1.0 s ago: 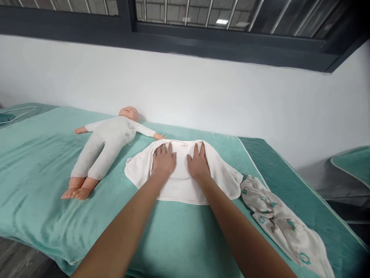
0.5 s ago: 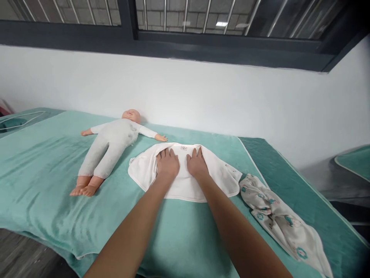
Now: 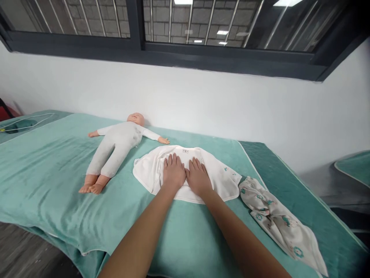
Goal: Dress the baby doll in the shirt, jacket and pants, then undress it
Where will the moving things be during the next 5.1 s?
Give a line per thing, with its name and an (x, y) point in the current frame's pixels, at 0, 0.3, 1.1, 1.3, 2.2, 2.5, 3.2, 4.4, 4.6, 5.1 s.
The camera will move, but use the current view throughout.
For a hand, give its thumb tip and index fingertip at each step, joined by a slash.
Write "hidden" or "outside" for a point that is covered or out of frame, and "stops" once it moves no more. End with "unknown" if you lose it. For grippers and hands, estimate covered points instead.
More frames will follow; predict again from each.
left hand: (183, 163)/(178, 156) (182, 160)/(179, 153) (182, 159)/(180, 154) (182, 159)/(180, 154) (181, 158)/(181, 155) (179, 165)/(180, 167) (136, 161)/(133, 158) (135, 161)/(140, 158) (139, 161)/(143, 159) (148, 160)/(147, 160)
right hand: (187, 169)/(190, 161) (197, 188)/(198, 192) (235, 166)/(238, 171) (243, 160)/(244, 160) (194, 197)/(199, 204) (194, 192)/(200, 202) (163, 165)/(169, 156) (148, 176)/(156, 164) (150, 176)/(156, 164) (168, 158)/(175, 150)

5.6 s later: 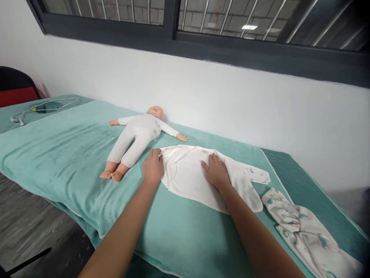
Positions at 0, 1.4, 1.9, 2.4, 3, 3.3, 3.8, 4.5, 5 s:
baby doll with white cloth body: (140, 131) (140, 131) (142, 131) (151, 128) (215, 172) (213, 173) (211, 175) (216, 181) (216, 173)
white printed baby jacket: (206, 177) (203, 176) (201, 181) (201, 181) (201, 181) (201, 181) (182, 178) (180, 177) (176, 176)
left hand: (160, 156)/(162, 152) (158, 153)/(158, 148) (129, 133)/(129, 134) (143, 125)/(146, 126) (214, 175)/(208, 166) (195, 162)/(198, 166) (185, 156)/(187, 154) (168, 148)/(169, 151) (178, 150)/(177, 151)
right hand: (204, 162)/(210, 155) (197, 157)/(200, 148) (156, 114)/(167, 115) (163, 106)/(167, 107) (221, 141)/(226, 135) (204, 139)/(203, 132) (182, 146)/(184, 143) (185, 152)/(191, 152) (184, 151)/(187, 148)

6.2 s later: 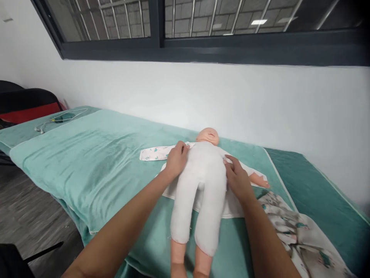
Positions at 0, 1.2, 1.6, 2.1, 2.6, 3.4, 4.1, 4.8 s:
baby doll with white cloth body: (203, 171) (197, 176) (192, 180) (189, 181) (189, 158) (187, 176) stops
white printed baby jacket: (176, 175) (217, 194) (216, 193) (220, 188) (225, 182) (195, 162) (190, 165) (189, 165)
left hand: (187, 145)/(186, 151) (226, 146)/(228, 146) (227, 159)/(234, 156) (219, 160)/(223, 160) (223, 165)/(223, 155) (185, 149)/(189, 148) (165, 188)/(166, 187) (155, 190)/(161, 181)
right hand: (224, 161)/(224, 156) (213, 166)/(215, 159) (224, 166)/(220, 162) unknown

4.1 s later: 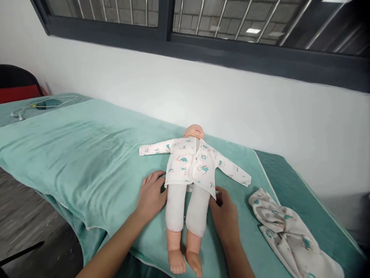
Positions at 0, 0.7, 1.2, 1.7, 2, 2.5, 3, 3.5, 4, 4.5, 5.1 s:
baby doll with white cloth body: (190, 174) (190, 174) (192, 173) (198, 166) stops
white printed baby jacket: (191, 163) (191, 162) (193, 165) (198, 159) (197, 160) (198, 160) (199, 159) (199, 159) (200, 157) (197, 162) (197, 163)
left hand: (168, 185)/(169, 183) (158, 187)/(164, 178) (177, 158)/(179, 162) (185, 152)/(187, 151) (166, 146)/(173, 146) (156, 143)/(160, 138) (158, 147)/(161, 146) (178, 173)/(179, 164) (187, 174)/(188, 168) (157, 153)/(158, 159) (155, 165)/(152, 164)
right hand: (210, 193)/(211, 188) (217, 200)/(216, 183) (216, 168)/(210, 167) unknown

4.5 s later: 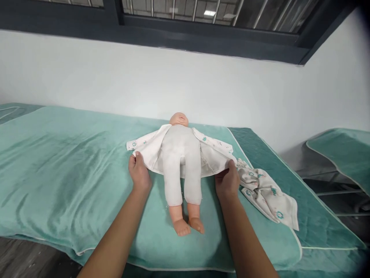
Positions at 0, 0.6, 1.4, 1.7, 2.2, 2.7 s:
left hand: (139, 151)/(142, 157) (139, 165)/(136, 164) (159, 179)/(164, 177) (168, 191)/(166, 178) (170, 159)/(165, 151) (172, 148)/(169, 138)
right hand: (230, 160)/(227, 161) (232, 172)/(232, 177) (281, 196)/(290, 188) (215, 183)/(216, 175) (206, 158)/(211, 151) (197, 148)/(198, 139)

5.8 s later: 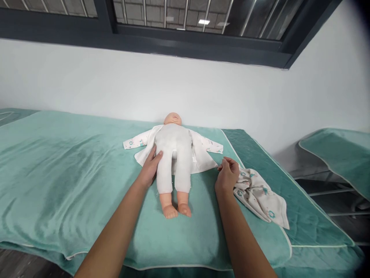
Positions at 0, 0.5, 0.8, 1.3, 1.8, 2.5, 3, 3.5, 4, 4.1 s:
right hand: (224, 159)/(224, 158) (223, 160)/(223, 158) (212, 170)/(212, 165) (250, 199)/(249, 186) (229, 174)/(227, 174) (216, 161)/(209, 131) (191, 177)/(173, 177) (196, 164)/(184, 187) (186, 171)/(180, 177) (198, 154)/(184, 158)

